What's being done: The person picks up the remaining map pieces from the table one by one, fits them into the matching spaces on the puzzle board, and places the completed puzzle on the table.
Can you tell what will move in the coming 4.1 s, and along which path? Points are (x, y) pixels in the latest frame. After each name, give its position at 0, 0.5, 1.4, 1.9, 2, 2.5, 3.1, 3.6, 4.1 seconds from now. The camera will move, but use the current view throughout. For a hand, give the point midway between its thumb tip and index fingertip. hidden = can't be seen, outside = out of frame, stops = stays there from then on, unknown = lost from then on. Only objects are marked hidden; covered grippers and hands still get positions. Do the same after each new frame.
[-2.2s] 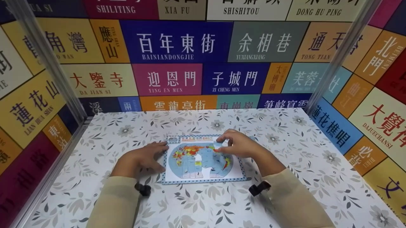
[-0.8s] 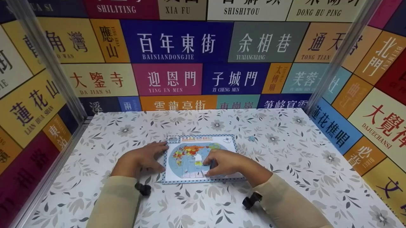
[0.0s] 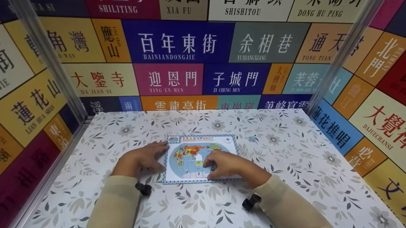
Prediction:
right hand: (210, 170) (210, 170) (212, 166) (227, 146) (230, 143) (248, 134) (256, 133) (256, 135) (255, 136)

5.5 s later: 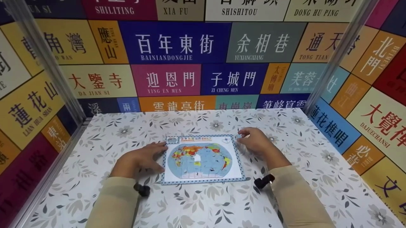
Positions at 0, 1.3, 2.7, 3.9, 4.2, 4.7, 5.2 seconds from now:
light blue map puzzle piece: (239, 137) (197, 144) (197, 156) stops
right hand: (242, 133) (200, 142) (200, 155) (201, 155) (201, 155) (202, 156) (202, 152)

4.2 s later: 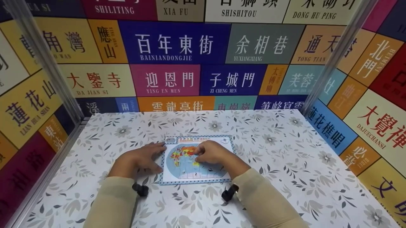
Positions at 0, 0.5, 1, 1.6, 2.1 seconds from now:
right hand: (199, 156) (200, 156) (201, 153) (207, 141) (214, 135)

